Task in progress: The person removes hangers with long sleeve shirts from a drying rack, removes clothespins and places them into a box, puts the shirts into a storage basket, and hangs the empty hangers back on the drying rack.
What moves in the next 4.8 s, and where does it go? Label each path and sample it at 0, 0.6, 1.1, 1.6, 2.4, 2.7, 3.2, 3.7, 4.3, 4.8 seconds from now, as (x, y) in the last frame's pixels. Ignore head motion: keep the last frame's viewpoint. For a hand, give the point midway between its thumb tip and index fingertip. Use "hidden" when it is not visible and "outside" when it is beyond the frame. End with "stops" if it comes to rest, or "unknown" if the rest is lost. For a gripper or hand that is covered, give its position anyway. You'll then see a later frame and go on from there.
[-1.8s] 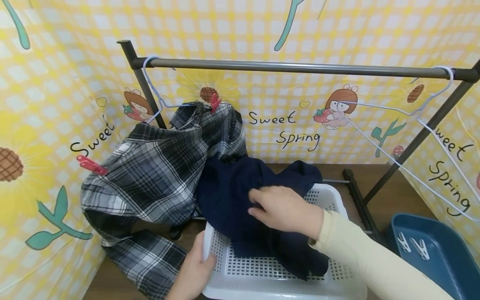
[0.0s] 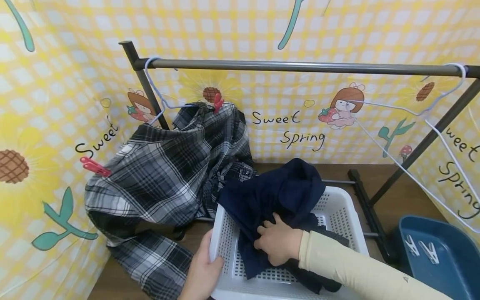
navy blue shirt: (276, 212) (276, 229) (275, 220) (278, 219) (277, 218) (279, 216) (286, 215) (286, 233) (287, 226) (284, 220)
white plastic basket: (288, 252) (288, 252) (290, 251) (288, 250) (287, 244) stops
right hand: (255, 251) (233, 216) (217, 188) (223, 195) (271, 252) (276, 241) (236, 239) (245, 210) (290, 182) (290, 204)

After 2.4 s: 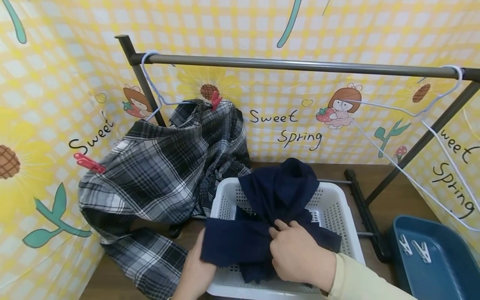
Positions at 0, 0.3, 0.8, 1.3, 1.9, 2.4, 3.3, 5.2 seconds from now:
navy blue shirt: (274, 217) (275, 215) (282, 214) (282, 232) (283, 225) (280, 219) (282, 222) (274, 237)
right hand: (267, 251) (272, 240) (233, 238) (242, 208) (287, 181) (287, 203) (278, 243) (255, 203)

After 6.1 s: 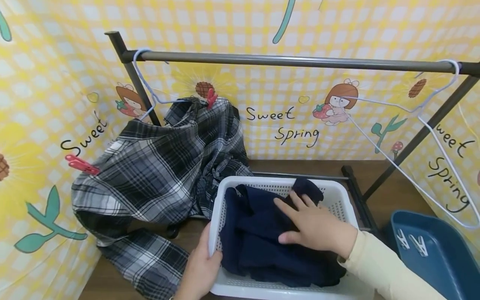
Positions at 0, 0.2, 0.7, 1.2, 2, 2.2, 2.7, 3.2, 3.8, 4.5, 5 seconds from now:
left hand: (209, 232) (209, 232) (209, 232) (210, 232) (210, 231) (208, 229) (207, 225) (207, 224) (206, 224) (208, 223) (88, 191)
right hand: (269, 217) (268, 240) (268, 222) (276, 228) (275, 224) (285, 215) (332, 208) (334, 205) (328, 232) (329, 247) (329, 247)

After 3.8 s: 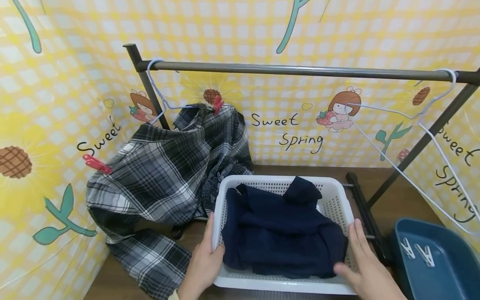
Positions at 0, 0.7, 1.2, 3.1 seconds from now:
left hand: (210, 225) (212, 224) (101, 188) unknown
right hand: (330, 236) (332, 252) stops

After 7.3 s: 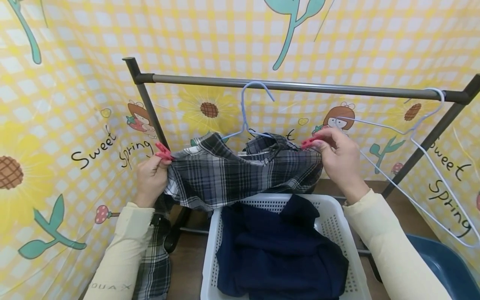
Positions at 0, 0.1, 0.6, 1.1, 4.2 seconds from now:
red clothespin: (310, 143) (311, 140) (331, 153) (353, 172) (422, 285)
right hand: (304, 139) (305, 140) (318, 147) (338, 170) (383, 251)

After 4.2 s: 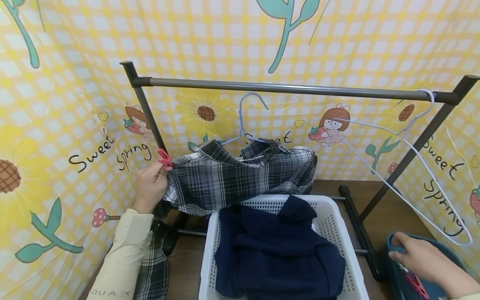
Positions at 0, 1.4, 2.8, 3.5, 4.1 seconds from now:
gray plaid shirt: (231, 181) (232, 180) (226, 187) (239, 175) (241, 175)
light blue wire hanger: (243, 135) (244, 136) (244, 137) (247, 140) (252, 140)
red clothespin: (165, 158) (166, 159) (166, 160) (166, 160) (174, 165)
right hand: (380, 250) (281, 197) (198, 165) (153, 157) (164, 154)

